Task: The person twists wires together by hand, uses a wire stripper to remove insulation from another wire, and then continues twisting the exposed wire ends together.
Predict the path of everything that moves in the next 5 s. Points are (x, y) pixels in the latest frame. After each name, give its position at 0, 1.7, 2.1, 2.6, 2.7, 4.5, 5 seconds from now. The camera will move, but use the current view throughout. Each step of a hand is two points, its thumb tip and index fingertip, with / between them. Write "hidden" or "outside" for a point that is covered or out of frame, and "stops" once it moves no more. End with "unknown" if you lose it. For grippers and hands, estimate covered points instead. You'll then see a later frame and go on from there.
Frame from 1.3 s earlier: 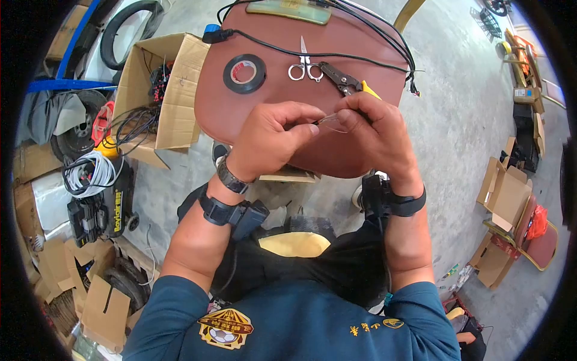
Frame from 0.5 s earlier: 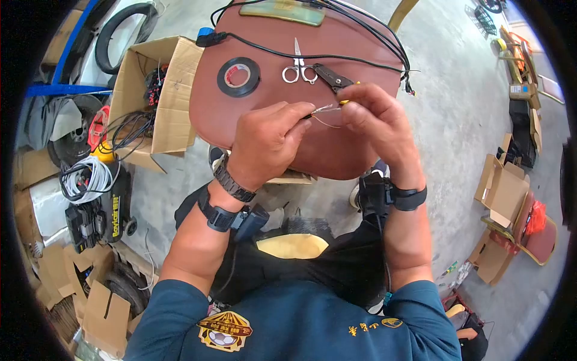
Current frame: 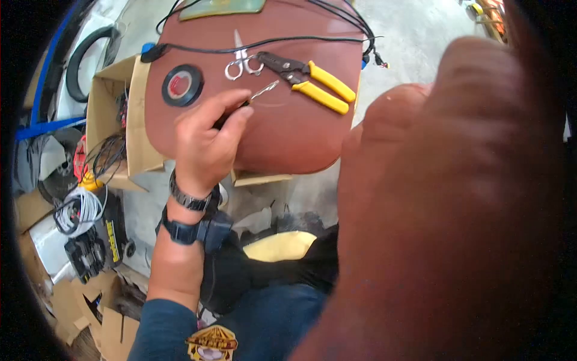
right hand: (461, 347)/(465, 346) outside outside (352, 352)/(289, 354) (346, 349)/(282, 350) unknown

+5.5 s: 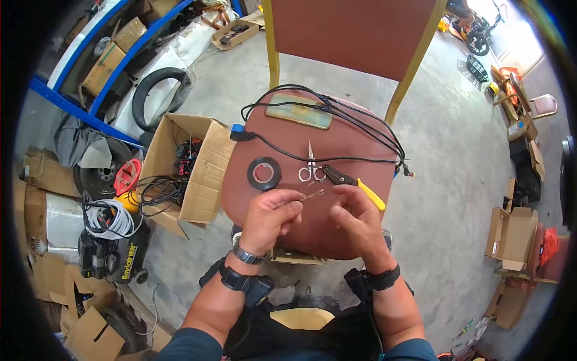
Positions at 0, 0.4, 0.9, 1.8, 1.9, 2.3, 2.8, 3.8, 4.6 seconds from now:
short black cable with stripped wire ends: (305, 198) (311, 210) (313, 205) (308, 207) (312, 213) (319, 220) (314, 213) stops
left hand: (299, 204)/(302, 198) (307, 215)/(309, 208) (307, 209)/(311, 204) (305, 212)/(305, 208) (307, 216)/(307, 211) (313, 224)/(313, 220) (313, 221)/(310, 212) (313, 222)/(315, 217) (310, 217)/(313, 214)
right hand: (336, 206)/(334, 197) (331, 210)/(327, 203) (332, 206)/(330, 204) (326, 213)/(324, 212) (328, 211)/(325, 210) (332, 213)/(330, 212) (330, 222)/(331, 207) (338, 211)/(333, 209) (328, 220)/(324, 215)

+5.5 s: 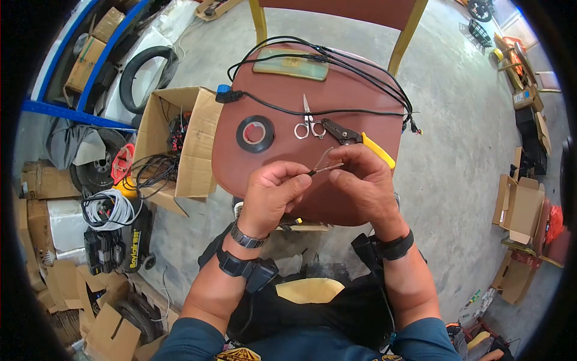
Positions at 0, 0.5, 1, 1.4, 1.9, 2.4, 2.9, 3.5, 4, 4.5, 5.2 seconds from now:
short black cable with stripped wire ends: (313, 172) (316, 175) (314, 175) (315, 178) (316, 180) (313, 176) (315, 178) (318, 184) (313, 197) (312, 195) (312, 206)
left hand: (306, 178)/(308, 172) (311, 181)/(311, 174) (310, 180)/(310, 175) (312, 184)/(312, 179) (312, 187)/(312, 183) (311, 181)/(311, 177) (311, 184)/(311, 180) (313, 192)/(314, 187) (307, 204)/(308, 198) (307, 202)/(307, 195) (307, 210)/(306, 205)
right hand: (333, 173)/(332, 157) (333, 177)/(332, 169) (337, 176)/(337, 169) (338, 177)/(337, 171) (338, 180)/(333, 177) (336, 177)/(334, 172) (334, 178)/(332, 174) (332, 182)/(328, 179) (334, 199)/(328, 196) (330, 197)/(323, 184) (329, 208)/(321, 198)

